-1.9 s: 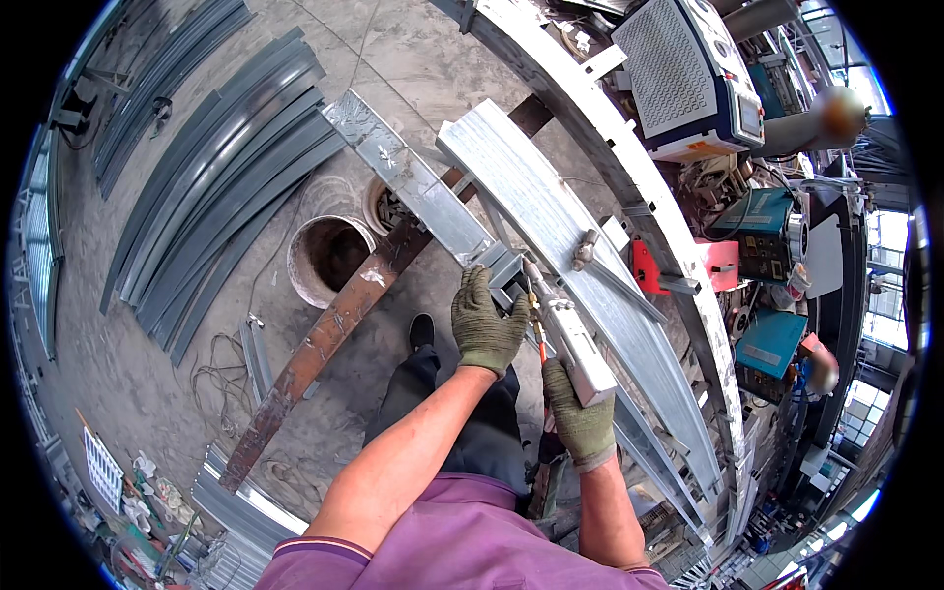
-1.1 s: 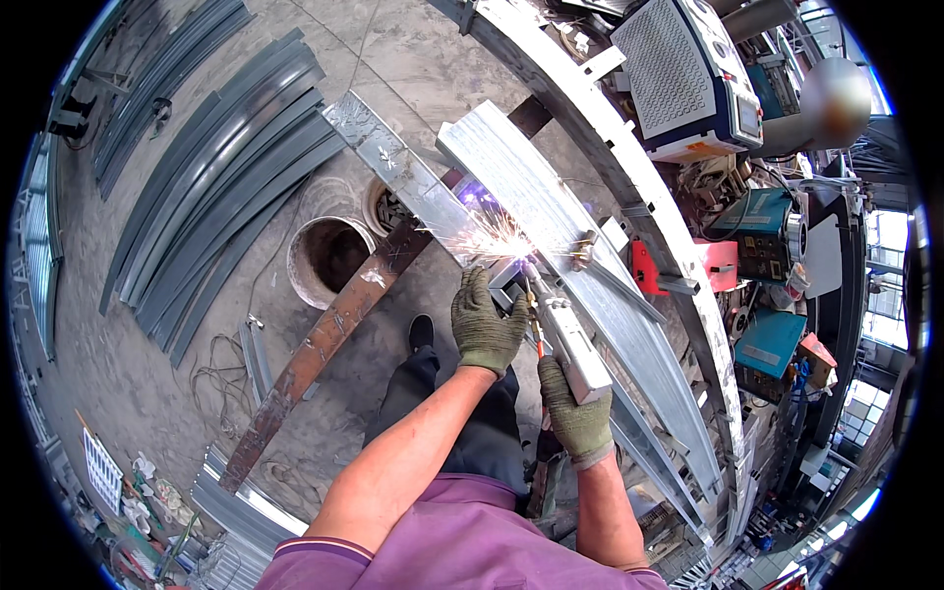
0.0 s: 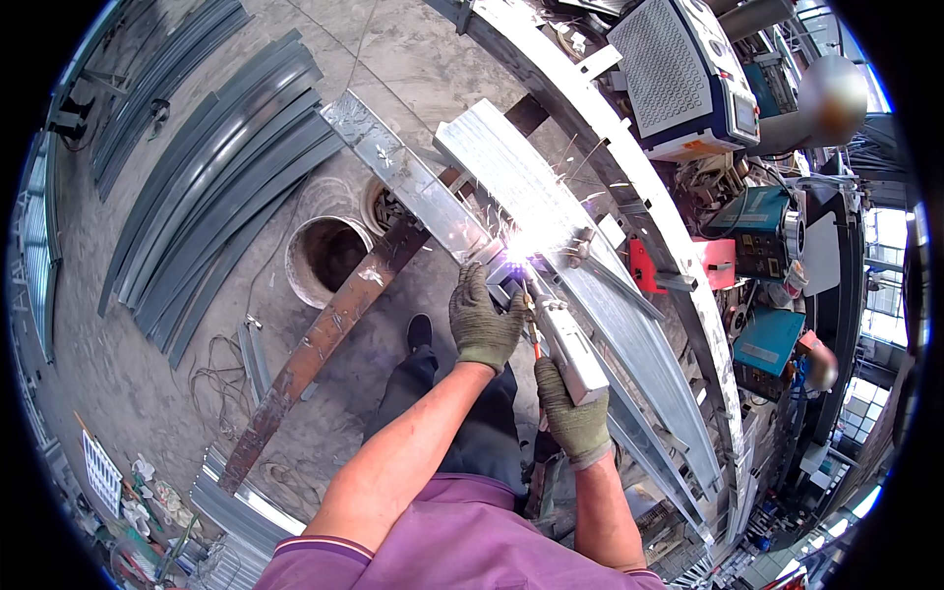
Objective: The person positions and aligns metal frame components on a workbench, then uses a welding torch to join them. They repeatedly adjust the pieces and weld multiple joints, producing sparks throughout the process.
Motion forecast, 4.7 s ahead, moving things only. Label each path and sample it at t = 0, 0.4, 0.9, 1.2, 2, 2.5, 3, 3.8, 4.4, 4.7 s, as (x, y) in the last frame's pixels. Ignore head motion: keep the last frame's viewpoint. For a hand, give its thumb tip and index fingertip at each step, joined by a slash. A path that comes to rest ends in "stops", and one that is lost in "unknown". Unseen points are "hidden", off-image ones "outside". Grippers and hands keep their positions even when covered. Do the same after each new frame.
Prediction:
silver handheld laser welding gun: (569, 351) (569, 354) (568, 358) (568, 357) (614, 385) (633, 374) (750, 408) (501, 403) (465, 386) (465, 385)
left hand: (522, 294)/(479, 265) (520, 295)/(480, 266) (519, 292)/(479, 263) (517, 290)/(480, 264) (515, 295)/(467, 265) (507, 300)/(462, 268) (605, 449)/(600, 394) (390, 455)/(368, 432) (359, 437)/(345, 410) (362, 435)/(344, 409)
right hand: (538, 370)/(547, 355) (538, 372)/(547, 359) (536, 380)/(547, 361) (537, 380)/(547, 364) (588, 407)/(593, 390) (615, 395)/(619, 377) (717, 415)/(722, 398) (450, 403)/(452, 392) (413, 385)/(420, 375) (419, 378)/(420, 373)

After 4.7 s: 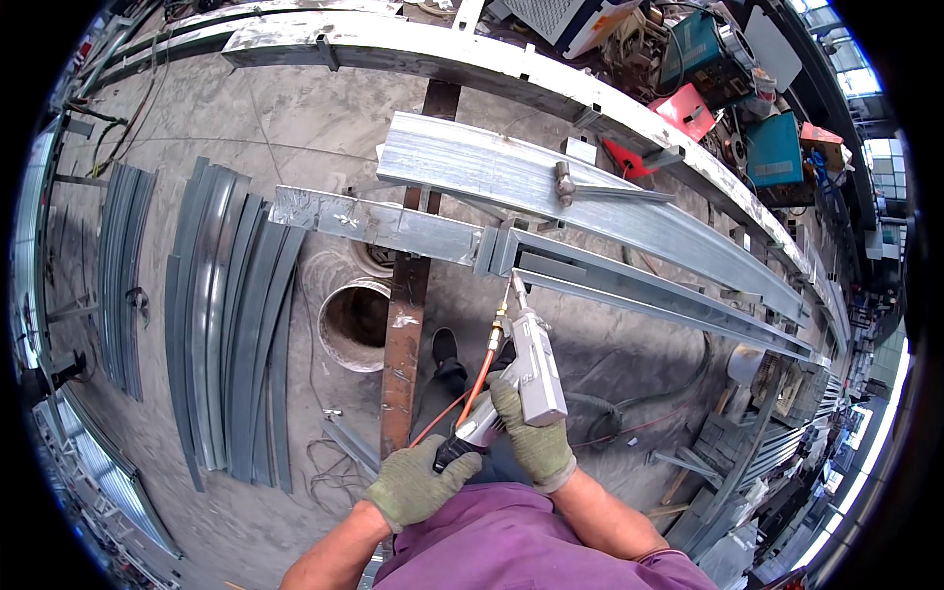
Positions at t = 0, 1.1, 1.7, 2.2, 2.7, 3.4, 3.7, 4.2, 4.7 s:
silver handheld laser welding gun: (535, 370) (536, 368) (534, 369) (531, 374) (528, 375) (510, 376) (532, 379) (542, 368) (537, 367)
right hand: (493, 391)/(492, 385) (494, 389)/(493, 384) (493, 393)/(494, 385) (489, 396)/(489, 390) (488, 397)/(489, 391) (474, 400)/(480, 392) (491, 402)/(493, 395) (500, 392)/(501, 384) (496, 389)/(499, 381)

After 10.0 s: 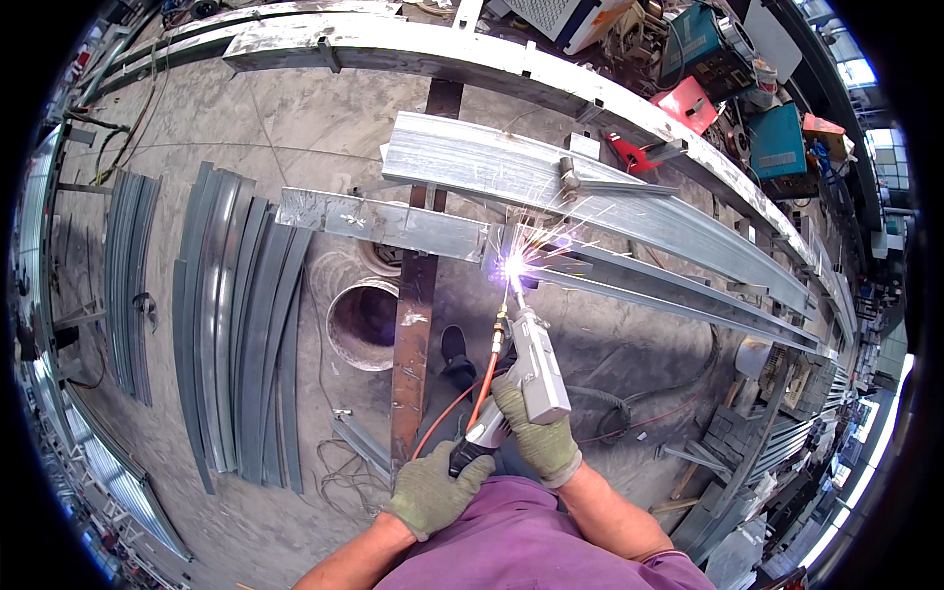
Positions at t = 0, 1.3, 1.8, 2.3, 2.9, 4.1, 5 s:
silver handheld laser welding gun: (537, 369) (522, 374) (324, 273) (253, 253) (309, 294) (612, 259) (681, 236)
long narrow rectangular metal frame: (664, 291) (664, 291) (664, 291) (664, 291) (664, 291) (697, 325) (635, 297)
left hand: (490, 463)/(459, 458) (482, 468)/(452, 462) (403, 430)/(406, 434) (367, 403)/(408, 418) (440, 409)/(433, 417) (621, 322)/(610, 305) (668, 311)/(644, 301)
right hand: (495, 394)/(499, 384) (480, 401)/(483, 391) (449, 442)/(470, 380) (503, 396)/(501, 417) (529, 392)/(528, 393) (728, 345)/(725, 340) (734, 340)/(735, 335)

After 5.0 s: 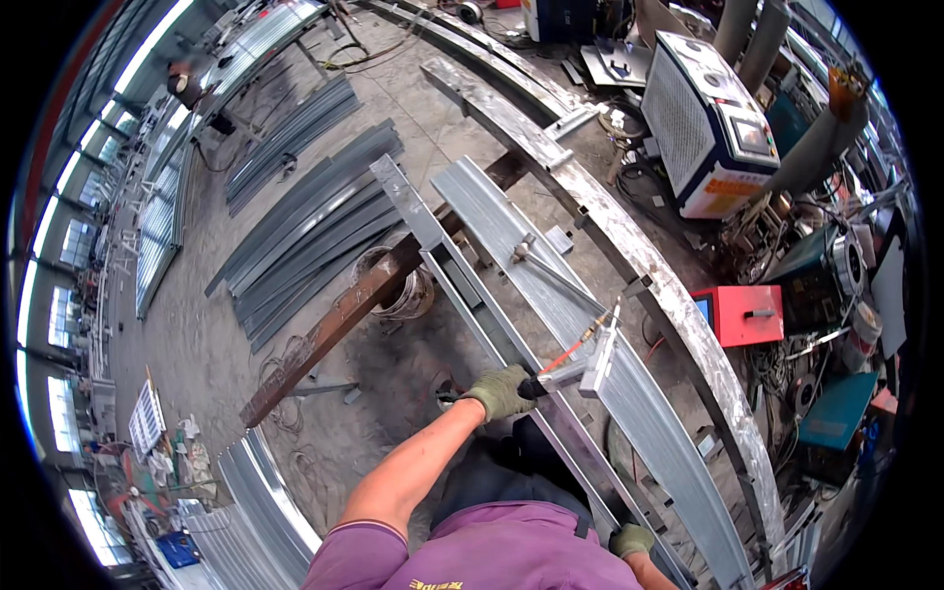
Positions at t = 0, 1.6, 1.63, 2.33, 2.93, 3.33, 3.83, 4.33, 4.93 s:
silver handheld laser welding gun: (599, 361) (552, 395) (547, 396) (531, 400) (510, 391) (523, 397) (521, 399) (549, 386) (594, 380)
long narrow rectangular metal frame: (553, 413) (565, 473) (565, 474) (573, 463) (578, 458) (564, 462) (566, 456) (579, 436) (589, 436)
left hand: (533, 406)/(526, 386) (498, 454)/(481, 429) (496, 456)/(477, 434) (500, 468)/(482, 455) (500, 458)/(477, 446) (503, 460)/(475, 442) (502, 462)/(475, 444) (517, 445)/(493, 432) (557, 443)/(536, 435)
right hand: (614, 536)/(622, 536) (661, 539)/(666, 534) (664, 536)/(668, 532) (668, 489)/(691, 475) (665, 461)/(685, 444) (654, 476)/(659, 449) (655, 466)/(662, 434) (674, 443)/(672, 424) (699, 450)/(693, 446)

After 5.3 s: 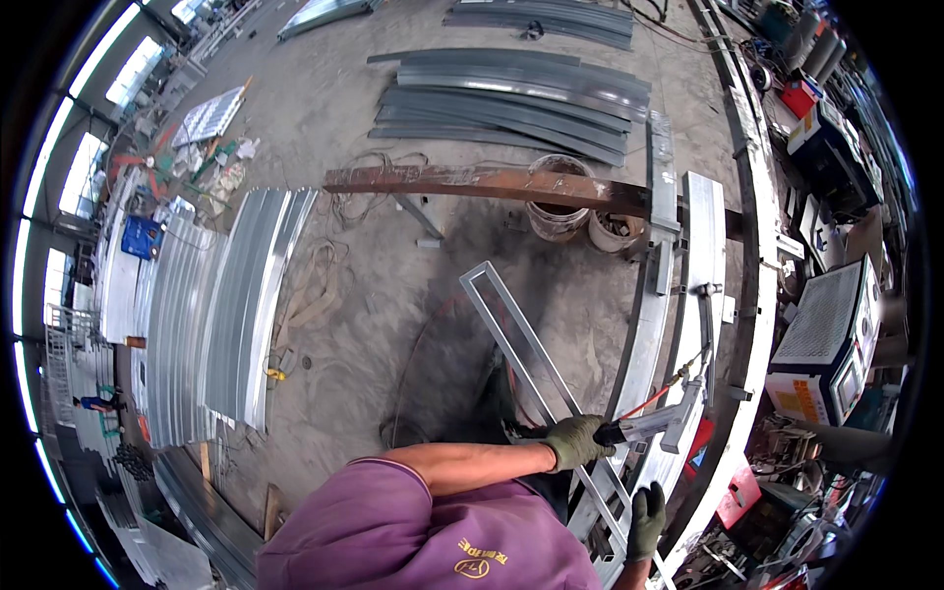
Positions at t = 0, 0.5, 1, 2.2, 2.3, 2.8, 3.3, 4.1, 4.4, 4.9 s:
silver handheld laser welding gun: (683, 416) (674, 350) (616, 329) (552, 333) (549, 333) (547, 327) (532, 329) stops
long narrow rectangular metal frame: (597, 472) (570, 432) (571, 419) (550, 398) (548, 398) (541, 396) (523, 392) stops
left hand: (613, 452)/(604, 436) (596, 434)/(591, 410) (503, 308)/(474, 272) (506, 309)/(487, 276) stops
right hand: (642, 497)/(653, 485) (635, 358)/(639, 349) (593, 358)/(596, 343) (532, 362)/(538, 354) (529, 361)/(535, 353) (520, 351)/(528, 344) (507, 349)/(516, 337) stops

